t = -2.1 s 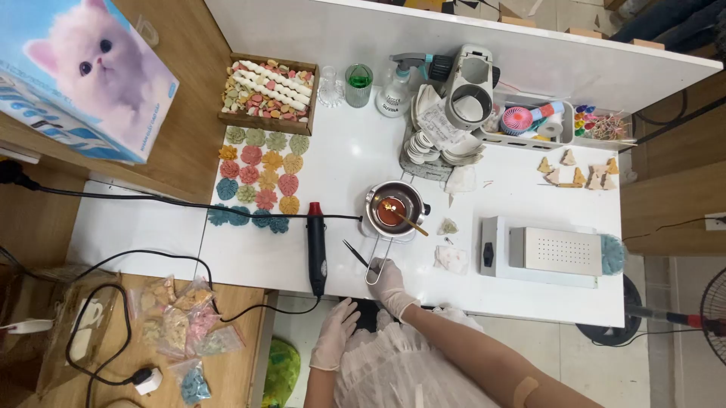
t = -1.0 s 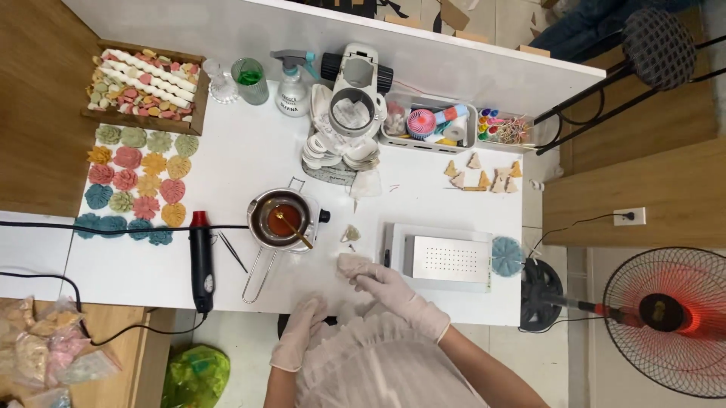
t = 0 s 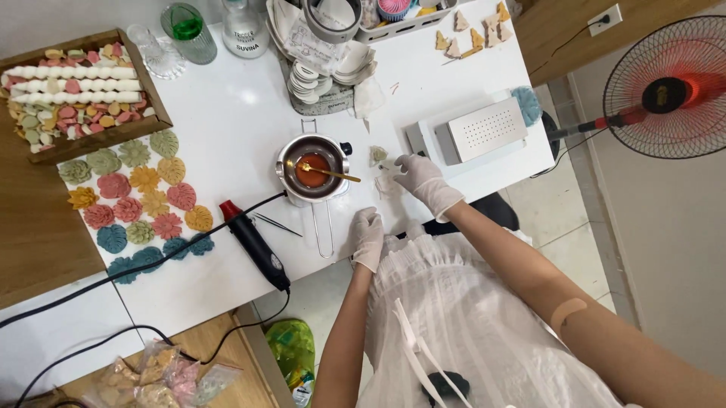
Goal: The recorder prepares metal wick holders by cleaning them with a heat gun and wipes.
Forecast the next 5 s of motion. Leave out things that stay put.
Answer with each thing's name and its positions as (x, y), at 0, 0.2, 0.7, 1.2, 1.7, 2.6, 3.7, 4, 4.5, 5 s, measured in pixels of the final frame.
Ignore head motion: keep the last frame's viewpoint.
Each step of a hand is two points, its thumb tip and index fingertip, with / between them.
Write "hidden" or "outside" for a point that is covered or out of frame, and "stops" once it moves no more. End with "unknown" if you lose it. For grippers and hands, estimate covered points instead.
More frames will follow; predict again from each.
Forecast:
small metal wick holder: (383, 167) (383, 165) (383, 161) (446, 140) (471, 147) (523, 162) hidden hidden (488, 92) (413, 88)
left hand: (375, 214)/(371, 207) (377, 214)/(374, 207) (384, 212)/(380, 209) (439, 158)/(433, 134) (475, 158)/(475, 141) (516, 175)/(514, 158) (548, 186)/(550, 181) (529, 187)/(530, 183) (462, 215)/(461, 207) (419, 219)/(417, 212)
right hand: (396, 178)/(399, 164) (383, 171)/(390, 166) (386, 166)/(391, 166) (458, 148)/(459, 143) (505, 152)/(510, 145) (560, 166)/(564, 142) (593, 179)/(589, 163) (567, 178)/(563, 170) (493, 90)/(491, 87) (414, 85)/(416, 81)

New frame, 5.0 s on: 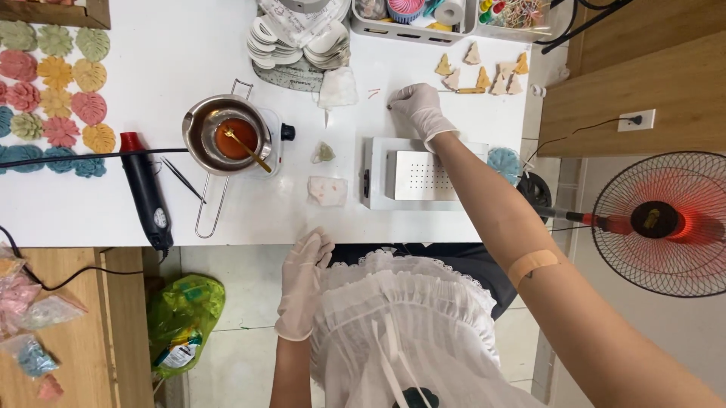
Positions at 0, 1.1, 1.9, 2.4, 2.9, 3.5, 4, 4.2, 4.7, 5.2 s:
small clear plastic bag: (323, 152) (320, 177) (385, 234) (453, 184) (457, 176) (464, 174) (463, 179) (461, 184) (452, 184) (443, 182)
clean white square wipe: hidden hidden hidden hidden hidden hidden outside (415, 58) (332, 169) (350, 185)
left hand: (314, 239)/(320, 232) (335, 181)/(322, 164) (389, 248)/(374, 214) (423, 231)/(418, 197) (447, 74)/(436, 62) (438, 22)/(412, 28) outside (395, 57)/(393, 36) (319, 162)/(317, 155) (418, 175)/(419, 164)
right hand: (391, 105)/(396, 102) (430, 242)/(425, 229) (379, 253)/(382, 222) (442, 200)/(460, 171) (439, 190)/(463, 153) (444, 186)/(471, 153) (444, 192)/(469, 158) (440, 195)/(465, 161) (432, 197)/(453, 165) (433, 201)/(451, 167)

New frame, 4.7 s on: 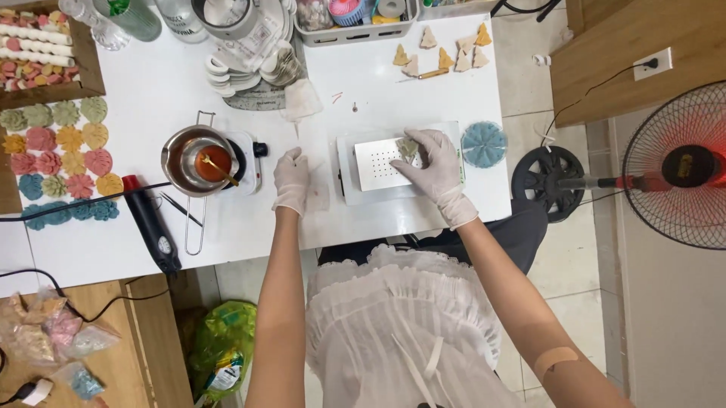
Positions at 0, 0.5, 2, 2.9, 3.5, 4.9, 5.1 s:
small clear plastic bag: (410, 150) (398, 149) (398, 150) (387, 151) (386, 155) (409, 171) (409, 173)
left hand: (302, 160)/(300, 154) (369, 145)/(370, 135) (304, 154)/(304, 152) (371, 143)/(389, 135) (365, 144)/(386, 141) (289, 154)/(304, 141) (269, 152)/(289, 146)
right hand: (393, 165)/(407, 131) (394, 169)/(403, 133) (391, 171)/(401, 135) (388, 173)/(387, 133) (396, 166)/(392, 147) (402, 182)/(407, 152) (406, 187)/(406, 160)

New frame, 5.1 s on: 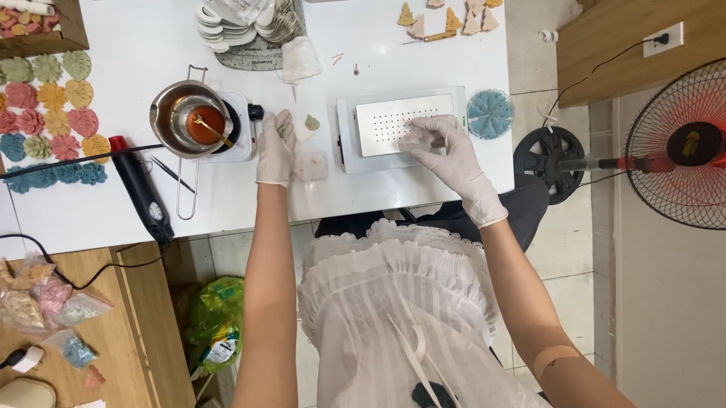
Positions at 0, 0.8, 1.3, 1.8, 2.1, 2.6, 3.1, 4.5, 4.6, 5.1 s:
small clear plastic bag: (415, 138) (415, 142) (422, 144) (384, 145) (338, 155) (279, 91) hidden hidden hidden hidden
left hand: (266, 117)/(287, 113) (274, 112)/(294, 106) (285, 118)/(291, 111) (361, 152)/(384, 129) (295, 150)/(314, 144) (139, 176)/(161, 157) (132, 141)/(161, 128) (195, 112)/(212, 105) (197, 115)/(212, 106) (177, 105)/(196, 100)
right hand: (412, 153)/(413, 125) (416, 159)/(414, 130) (420, 158)/(422, 123) (371, 167)/(387, 131) (349, 178)/(351, 141) (294, 101)/(284, 96) (292, 93)/(289, 83) (221, 115)/(215, 110) (229, 120)/(223, 114) (214, 109)/(213, 104)

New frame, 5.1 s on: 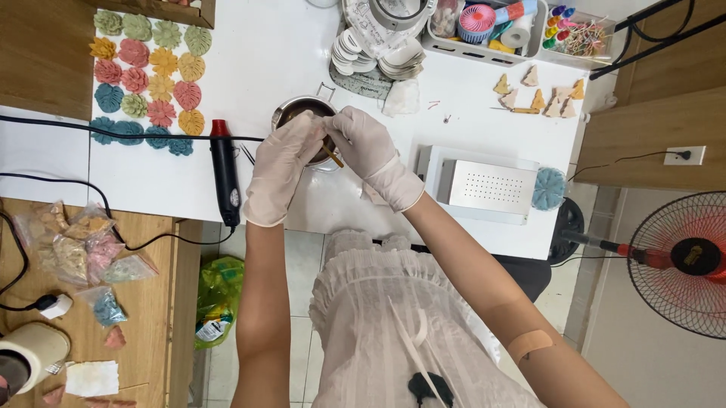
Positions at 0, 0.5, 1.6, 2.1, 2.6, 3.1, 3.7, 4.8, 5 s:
left hand: (303, 121)/(314, 115) (299, 121)/(314, 118) (300, 114)/(310, 117) (290, 120)/(300, 125) (295, 121)/(304, 127) (295, 122)/(304, 125) (288, 121)/(301, 120) (301, 129)/(306, 111) (307, 128)/(309, 105)
right hand: (329, 130)/(331, 126) (327, 130)/(329, 131) (321, 138)/(319, 130) (316, 138)/(316, 131) (319, 136)/(318, 130) (316, 138)/(319, 135) (320, 133)/(322, 127) (319, 128)/(313, 117) (328, 117)/(324, 106)

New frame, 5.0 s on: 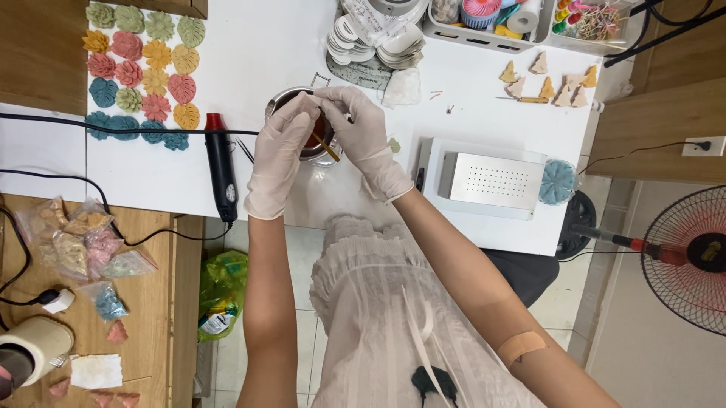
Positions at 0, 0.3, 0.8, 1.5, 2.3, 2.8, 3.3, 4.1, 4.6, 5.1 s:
left hand: (303, 118)/(304, 95) (307, 121)/(308, 99) (308, 122)/(306, 98) (304, 122)/(303, 96) (308, 125)/(306, 99) (309, 126)/(308, 101) (295, 119)/(293, 101) (272, 91)/(295, 78) (287, 88)/(306, 95) (284, 78)/(304, 89)
right hand: (324, 107)/(319, 95) (320, 105)/(317, 93) (323, 107)/(320, 95) (321, 115)/(318, 103) (327, 110)/(326, 99) (327, 113)/(326, 102) (320, 123)/(320, 112) (317, 123)/(312, 110) (312, 119)/(309, 107) (311, 121)/(309, 113)

